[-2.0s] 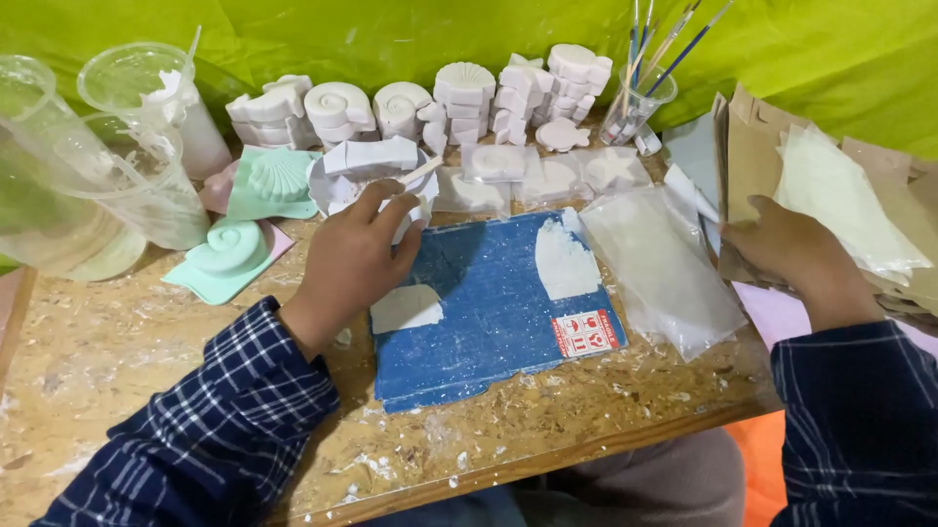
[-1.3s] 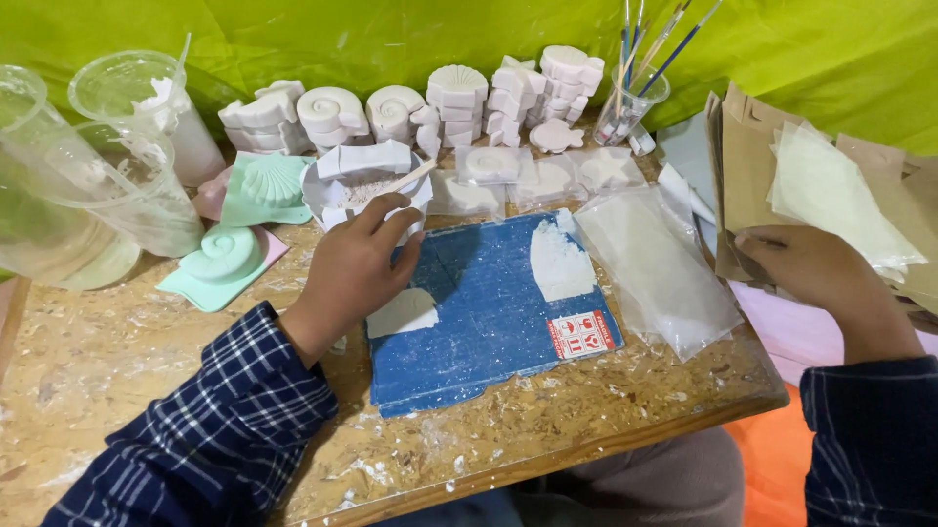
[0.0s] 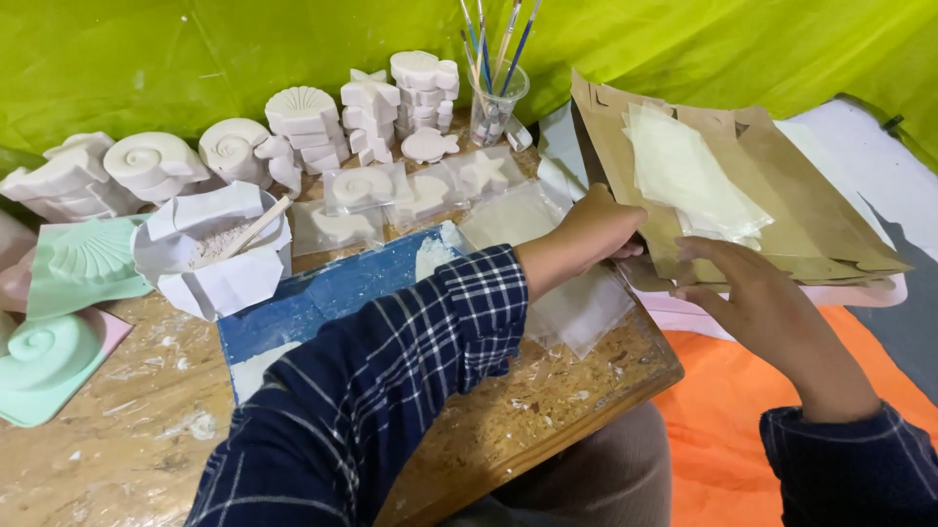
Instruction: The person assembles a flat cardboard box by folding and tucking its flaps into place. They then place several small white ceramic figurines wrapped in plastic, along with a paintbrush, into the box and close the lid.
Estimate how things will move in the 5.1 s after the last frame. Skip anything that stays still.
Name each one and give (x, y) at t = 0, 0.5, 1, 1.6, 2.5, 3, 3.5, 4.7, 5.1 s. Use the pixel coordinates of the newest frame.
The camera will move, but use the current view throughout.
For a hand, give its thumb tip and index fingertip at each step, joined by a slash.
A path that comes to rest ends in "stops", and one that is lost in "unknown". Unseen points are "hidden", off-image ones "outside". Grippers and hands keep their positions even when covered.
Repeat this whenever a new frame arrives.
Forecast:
flat brown cardboard box blank: (733, 187) (729, 180) (733, 175) (723, 178) (755, 153) (746, 172) (729, 171) (635, 201) (398, 350)
bunch of translucent plastic bags: (692, 176) (692, 176) (686, 161) (695, 162) (757, 285) (535, 276) (580, 300) stops
left hand: (636, 219)/(623, 206) (629, 193)/(619, 158) (621, 216)/(601, 173) (623, 211)/(620, 182) (707, 175)/(691, 114) (664, 147)/(657, 92) (641, 157)/(645, 116) (398, 323)/(404, 226) outside/(159, 453)
right hand: (681, 293)/(678, 250) (732, 222)/(731, 195) (670, 215)/(684, 166) (725, 199)/(714, 186) (787, 310)/(775, 274) (554, 312)/(551, 299) (637, 262)/(626, 257) (799, 273)/(798, 236) (570, 330)/(561, 298)

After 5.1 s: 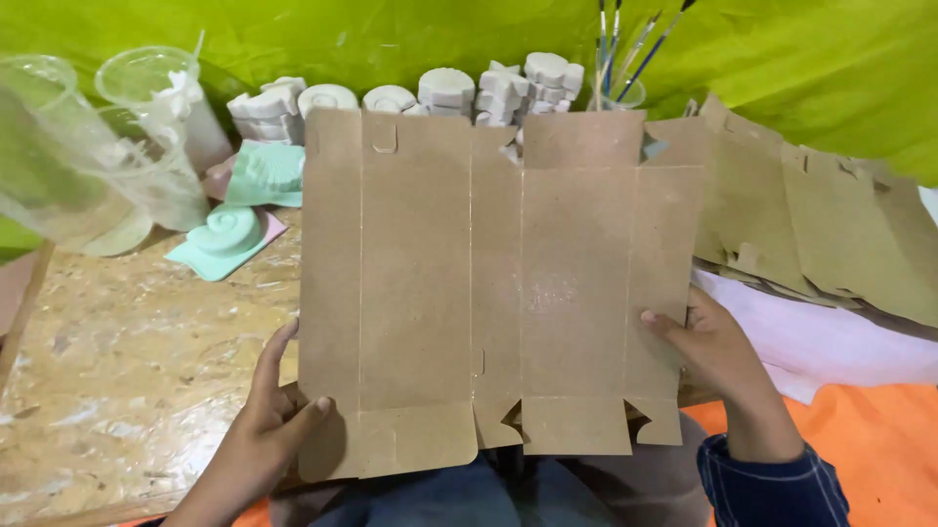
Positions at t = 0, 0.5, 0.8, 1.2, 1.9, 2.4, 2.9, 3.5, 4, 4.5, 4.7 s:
flat brown cardboard box blank: (498, 285) (501, 304) (521, 329) (523, 321) (524, 271) (511, 264) (507, 263) (529, 257) stops
left hand: (326, 398)/(295, 322) (310, 430)/(356, 376) (306, 449)/(358, 405) (323, 408)/(361, 362) (335, 378)/(409, 323) (383, 377)/(406, 361) (405, 332)/(408, 317) (434, 337)/(451, 326) (438, 336)/(451, 324) (426, 332)/(450, 319) (442, 356)/(455, 326)
right hand: (649, 313)/(644, 287) (640, 285)/(644, 261) (669, 297)/(669, 273) (667, 291)/(668, 264) (658, 257)/(682, 215) (452, 413)/(457, 380) (454, 373)/(449, 374) (464, 354)/(458, 360) (467, 351)/(457, 351) (472, 350)/(459, 343) (472, 352)/(458, 343)

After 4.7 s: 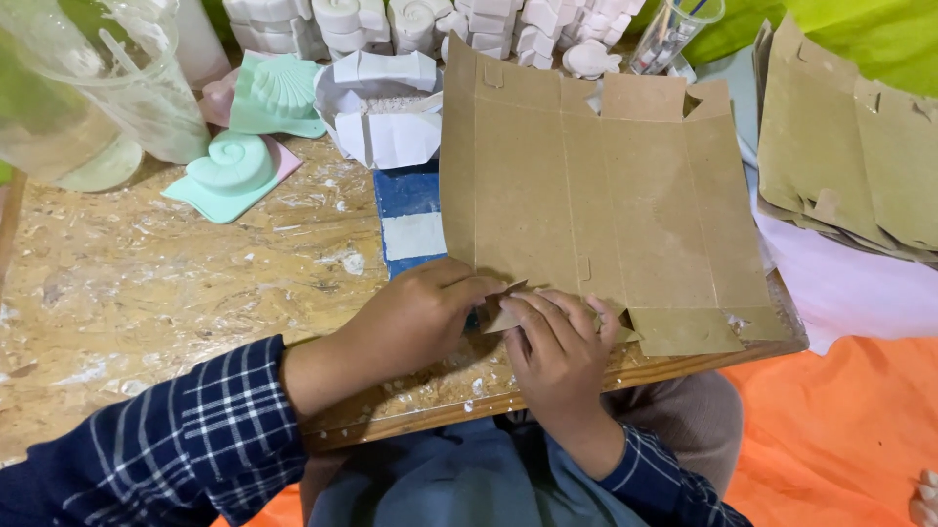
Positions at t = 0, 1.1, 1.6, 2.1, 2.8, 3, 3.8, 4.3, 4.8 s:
left hand: (485, 318)/(502, 285) (483, 299)/(496, 286) (475, 311)/(500, 292) (471, 316)/(510, 297) (477, 335)/(501, 302) (461, 328)/(490, 309) (507, 353)/(484, 327) (496, 348)/(479, 333) (490, 348)/(484, 334)
right hand: (520, 314)/(504, 304) (511, 312)/(503, 305) (511, 316)/(502, 308) (516, 316)/(503, 320) (522, 322)/(509, 334) (522, 320)/(512, 328) (517, 341)/(523, 331) (517, 342)/(521, 335) (517, 320)/(521, 336)

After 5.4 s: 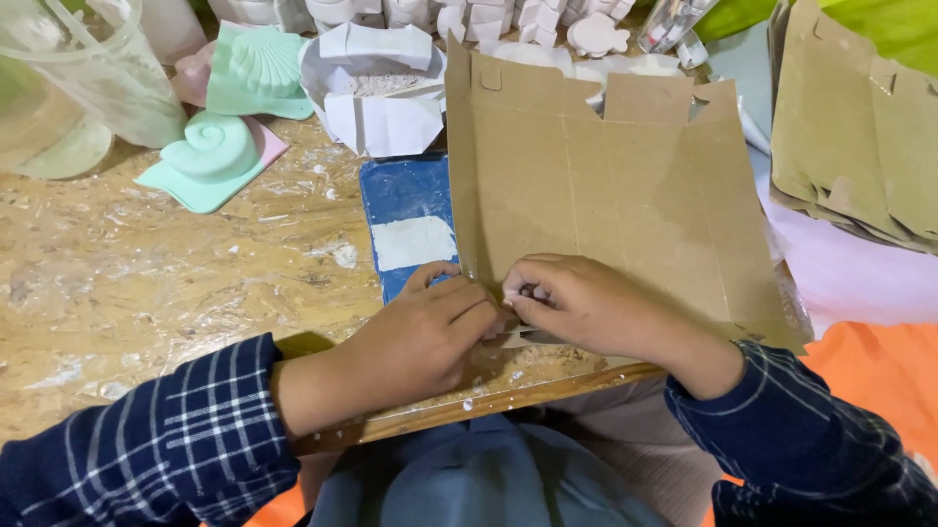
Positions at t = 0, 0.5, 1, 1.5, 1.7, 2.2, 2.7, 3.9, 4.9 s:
flat brown cardboard box blank: (601, 208) (599, 208) (601, 209) (626, 229) (606, 267) (536, 310) (563, 174) (446, 178) (463, 177)
left hand: (489, 332)/(487, 332) (498, 342)/(492, 333) (495, 319)/(485, 324) (448, 266)/(421, 208) (464, 249)/(383, 145) (396, 213)/(392, 197) (410, 274)/(433, 299) (507, 361)/(510, 325) (571, 338)/(590, 287)
right hand: (515, 301)/(513, 307) (516, 297)/(521, 309) (522, 340)/(528, 330) (606, 367)/(579, 365) (633, 445)/(659, 474) (787, 479)/(761, 471) (854, 233)/(816, 196) (612, 356)/(590, 348) (590, 301)/(590, 317)

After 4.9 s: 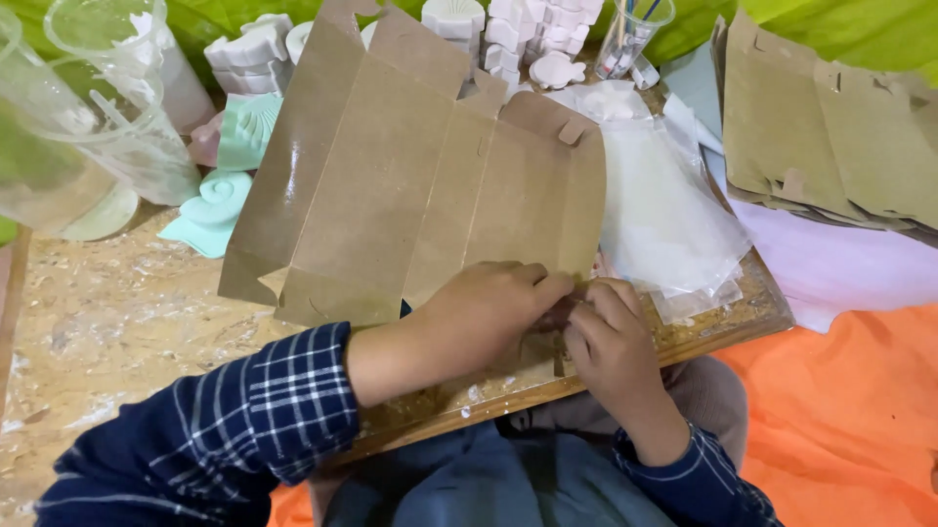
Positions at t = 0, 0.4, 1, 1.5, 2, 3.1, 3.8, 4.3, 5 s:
flat brown cardboard box blank: (440, 205) (434, 185) (433, 183) (432, 188) (430, 186) (435, 190) stops
left hand: (550, 340)/(561, 291) (539, 325)/(555, 303) (518, 313)/(544, 308) (524, 307)/(538, 297) (521, 301)/(534, 308) (528, 303)/(524, 313) (531, 319)/(525, 318) (540, 336)/(542, 312) (543, 321)/(547, 303)
right hand: (567, 306)/(570, 321) (534, 369)/(535, 342) (536, 330)/(535, 338) (553, 317)/(546, 327) (540, 316)/(540, 326) (551, 319)/(551, 326) (568, 317)/(555, 334) (554, 337)/(570, 313) (548, 354)/(561, 325)

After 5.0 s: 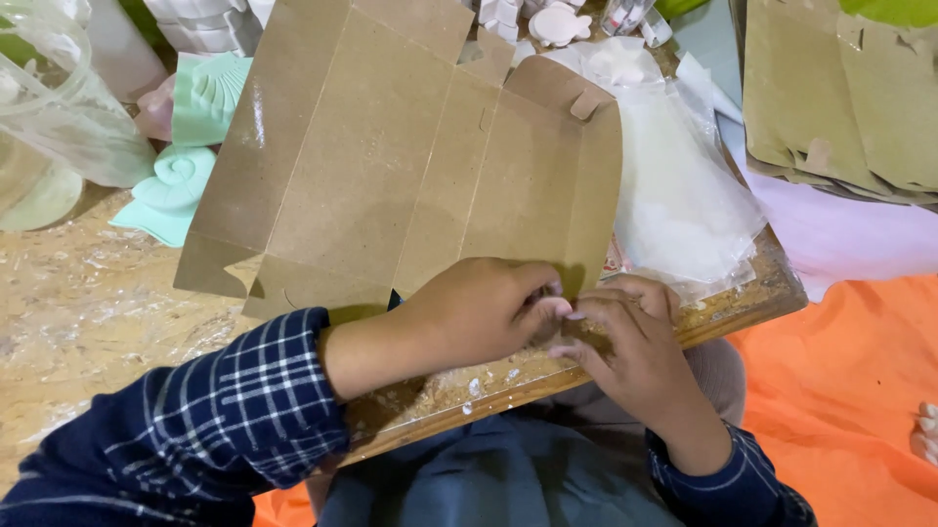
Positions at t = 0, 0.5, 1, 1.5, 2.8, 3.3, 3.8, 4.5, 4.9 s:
flat brown cardboard box blank: (428, 173) (429, 170) (425, 172) (427, 175) (430, 179) (471, 166) (486, 183) (492, 185) (481, 172)
left hand: (552, 315)/(554, 292) (548, 313)/(544, 315) (549, 300)/(544, 303) (539, 345)/(531, 325) (552, 348)/(521, 328) (433, 425)/(466, 309) (411, 330)/(409, 327) (431, 338)/(440, 332) (434, 334)/(455, 322)
right hand: (554, 345)/(569, 315) (564, 325)/(571, 324) (564, 337)/(565, 321) (545, 346)/(577, 324) (557, 332)/(565, 335) (659, 283)/(640, 292) (550, 341)/(553, 301) (526, 313)/(529, 314) (498, 300)/(504, 323)

